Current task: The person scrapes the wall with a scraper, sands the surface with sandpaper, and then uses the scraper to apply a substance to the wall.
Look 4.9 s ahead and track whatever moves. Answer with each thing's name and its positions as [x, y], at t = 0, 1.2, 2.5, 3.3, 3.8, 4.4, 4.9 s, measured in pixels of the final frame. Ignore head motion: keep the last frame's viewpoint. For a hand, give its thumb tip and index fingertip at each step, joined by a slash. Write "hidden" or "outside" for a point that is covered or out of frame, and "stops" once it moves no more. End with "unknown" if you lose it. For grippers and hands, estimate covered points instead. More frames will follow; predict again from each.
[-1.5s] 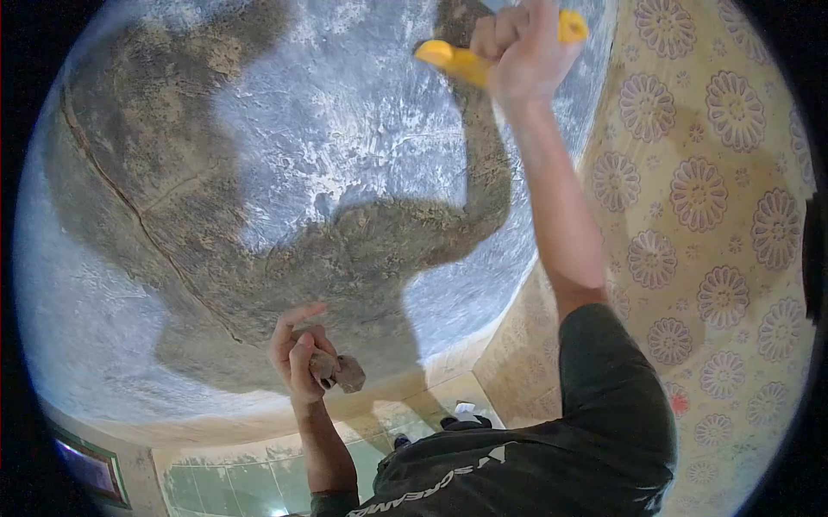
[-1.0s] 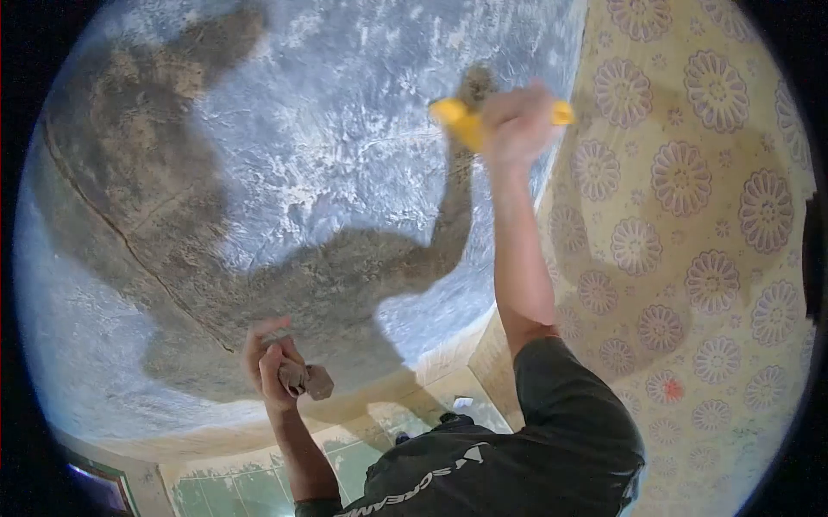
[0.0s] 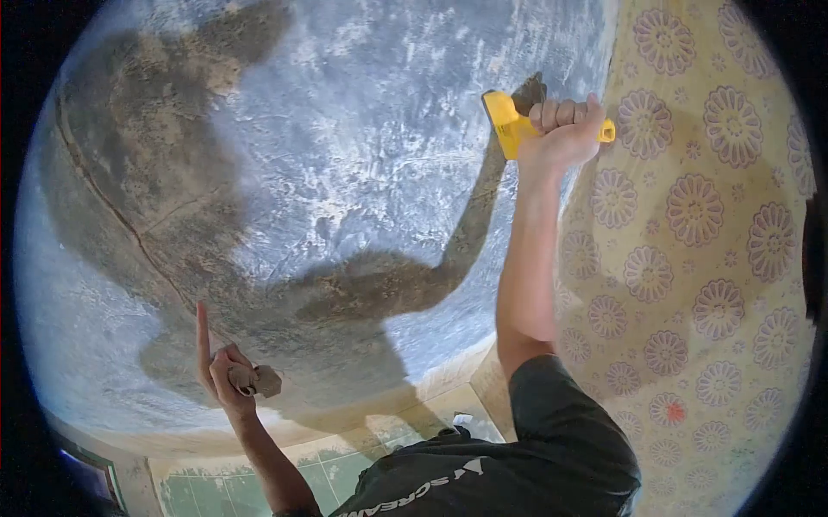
yellow plastic scraper: [524, 128] [362, 224] [415, 368] [523, 377] [522, 378] [533, 387] [522, 390]
crumpled gray sandpaper bundle: [254, 380] [241, 376] [385, 359] [532, 340] [526, 343] [523, 352] [520, 360]
pale folded sandpaper sheet: hidden hidden hidden [381, 297] [474, 161] [373, 107] [482, 161]
left hand: [216, 346]/[198, 307] [207, 350]/[198, 309] [355, 330]/[373, 339] [384, 317]/[366, 320] [500, 201]/[512, 166] [403, 132]/[397, 87] [493, 198]/[523, 173]
right hand: [579, 97]/[560, 132] [384, 165]/[388, 166] [380, 388]/[386, 350] [538, 332]/[530, 339] [534, 334]/[528, 341] [531, 343]/[531, 350] [519, 346]/[519, 354]

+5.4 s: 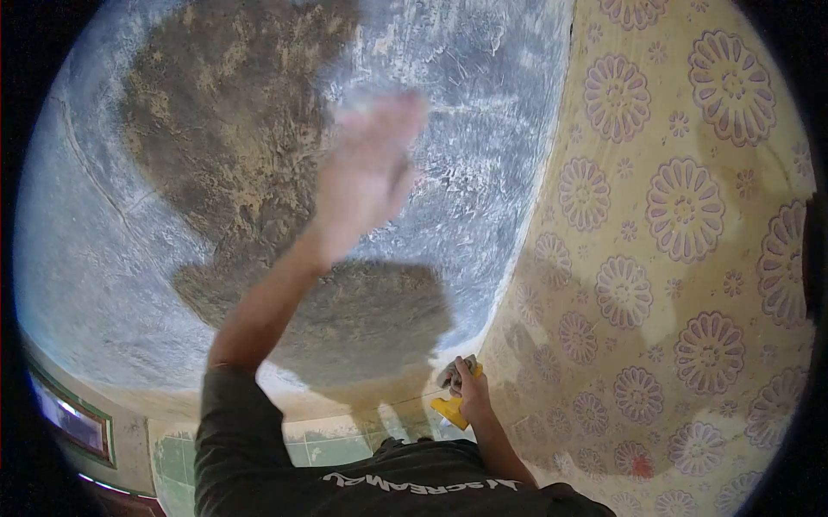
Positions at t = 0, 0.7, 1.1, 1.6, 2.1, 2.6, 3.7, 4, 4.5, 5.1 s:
yellow plastic scraper: [455, 406] [468, 406] [463, 408] [459, 407] [454, 411] [445, 421] [443, 420] [456, 416] [459, 421] [440, 426]
crumpled gray sandpaper bundle: [457, 374] [468, 372] [462, 373] [458, 375] [451, 379] [440, 389] [438, 388] [442, 380] [448, 386] [434, 396]
pale folded sandpaper sheet: [378, 119] [361, 100] [355, 102] [337, 94] [392, 159] [383, 121] [397, 94] [261, 67] [187, 51] [84, 91]
left hand: [416, 153]/[424, 115] [387, 180]/[403, 114] [387, 183]/[396, 118] [404, 161]/[401, 98] [424, 202]/[429, 162] [417, 154]/[409, 111] [397, 137]/[411, 137] [302, 97]/[306, 70] [218, 90]/[214, 66] [164, 86]/[137, 45]
right hand: [458, 359]/[457, 369] [474, 361]/[470, 370] [465, 362]/[462, 371] [461, 363]/[458, 372] [451, 366]/[448, 375] [437, 378]/[436, 386] [434, 377]/[433, 386] [446, 374]/[445, 382] [450, 380]/[453, 388] [427, 386]/[432, 393]

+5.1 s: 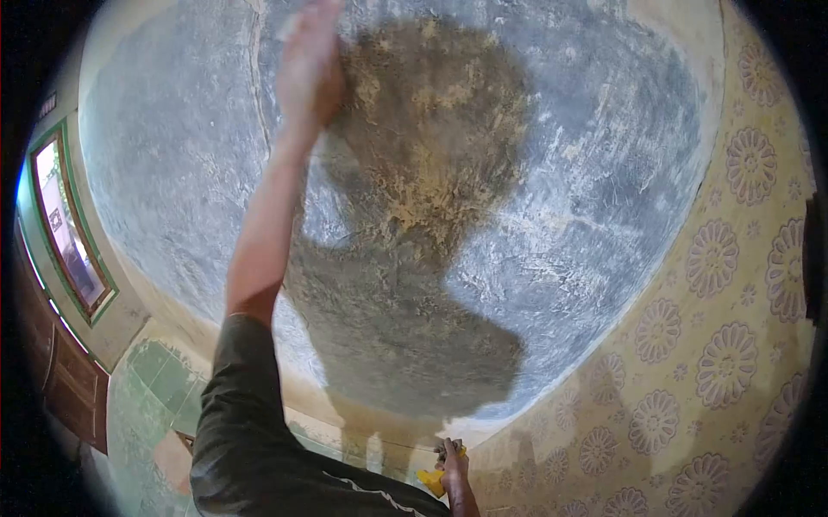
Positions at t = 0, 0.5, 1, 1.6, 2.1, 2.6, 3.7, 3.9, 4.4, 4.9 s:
yellow plastic scraper: [436, 478] [436, 483] [437, 485] [438, 487] [435, 489] [434, 491] [482, 394] [482, 385] [494, 384] [494, 381]
crumpled gray sandpaper bundle: [446, 451] [449, 457] [442, 459] [442, 461] [437, 461] [438, 464] [497, 364] [496, 356] [503, 359] [503, 355]
pale folded sandpaper sheet: [308, 23] [311, 19] [344, 32] [341, 46] [352, 62] [353, 49] [350, 36] [359, 33] [366, 56] [357, 43]
left hand: [384, 76]/[382, 24] [366, 61]/[388, 15] [408, 102]/[413, 57] [379, 95]/[380, 46] [399, 100]/[397, 50] [401, 88]/[386, 40] [392, 89]/[393, 39] [395, 97]/[404, 45] [394, 97]/[395, 53] [393, 91]/[390, 48]
right hand: [445, 441]/[446, 448] [449, 445]/[449, 453] [448, 451]/[448, 457] [449, 452]/[446, 458] [444, 449]/[441, 456] [440, 453]/[439, 460] [521, 354]/[506, 353] [522, 345]/[510, 342] [534, 343]/[524, 343] [535, 342]/[527, 343]

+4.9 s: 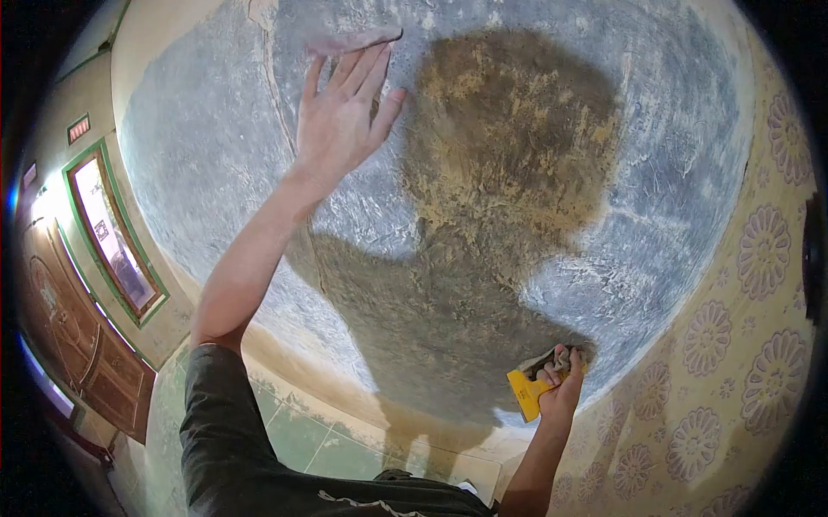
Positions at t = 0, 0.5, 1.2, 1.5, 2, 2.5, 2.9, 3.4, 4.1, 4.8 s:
pale folded sandpaper sheet: [353, 45] [360, 53] [363, 35] [377, 30] [390, 63] [381, 64] [380, 66] [369, 19] [401, 18] [415, 9]
left hand: [397, 88]/[389, 45] [404, 90]/[393, 43] [397, 71]/[389, 37] [381, 38]/[369, 14] [403, 52]/[317, 30] [395, 51]/[312, 39] [394, 54]/[303, 40] [386, 22]/[298, 15] [426, 20]/outside [425, 10]/outside
right hand: [577, 349]/[569, 350] [575, 350]/[565, 352] [576, 350]/[565, 351] [577, 350]/[566, 351] [578, 351]/[567, 352] [578, 350]/[568, 353] [577, 352]/[568, 353] [577, 353]/[568, 354] [573, 352]/[563, 352] [564, 354]/[552, 355]

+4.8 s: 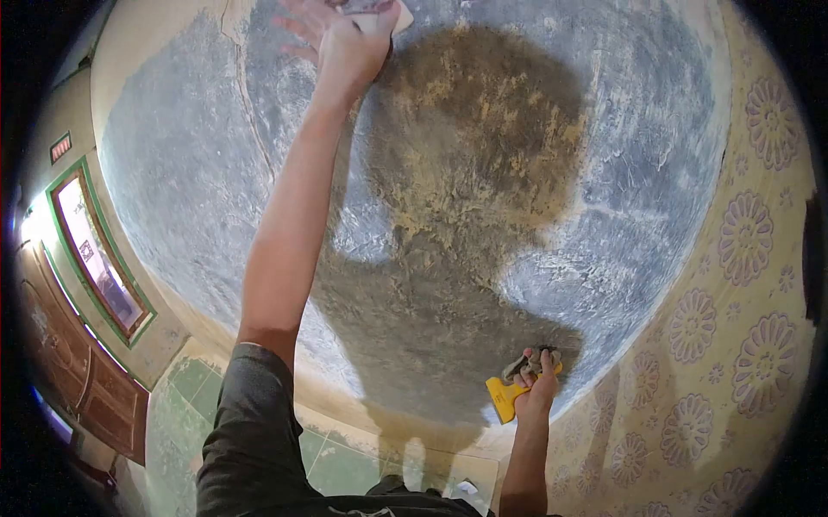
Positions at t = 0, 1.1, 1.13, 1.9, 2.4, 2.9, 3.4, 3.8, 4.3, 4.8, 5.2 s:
pale folded sandpaper sheet: [383, 18] [391, 32] [395, 52] [380, 34] [388, 53] [384, 54] [381, 52] [332, 64] [333, 120] [317, 93] [307, 62]
left hand: [393, 18]/[302, 6] [412, 28]/[326, 14] [413, 40]/[332, 24] [402, 30]/[302, 29] [405, 39]/[309, 47] [396, 33]/[300, 51] [406, 53]/[311, 50] [353, 62]/[273, 80] [343, 107]/[278, 113] [338, 90]/[257, 101] [323, 60]/[251, 77]

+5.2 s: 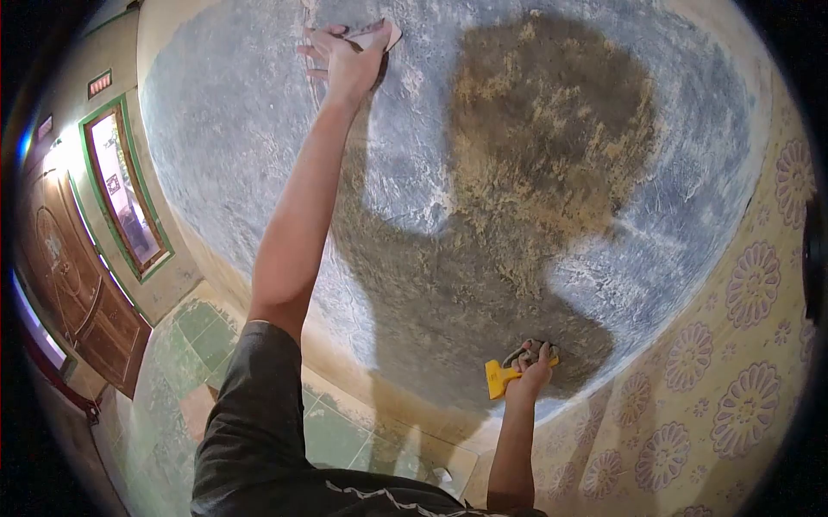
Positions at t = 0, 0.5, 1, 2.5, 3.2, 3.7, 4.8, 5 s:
pale folded sandpaper sheet: [376, 36] [383, 50] [398, 87] [372, 66] [393, 65] [404, 97] [423, 40] [449, 270]
left hand: [393, 38]/[319, 41] [406, 48]/[323, 45] [413, 73]/[330, 64] [410, 84]/[393, 52] [426, 94]/[420, 58] [434, 129]/[431, 89] [455, 90]/[454, 49] [462, 287]/[466, 253]

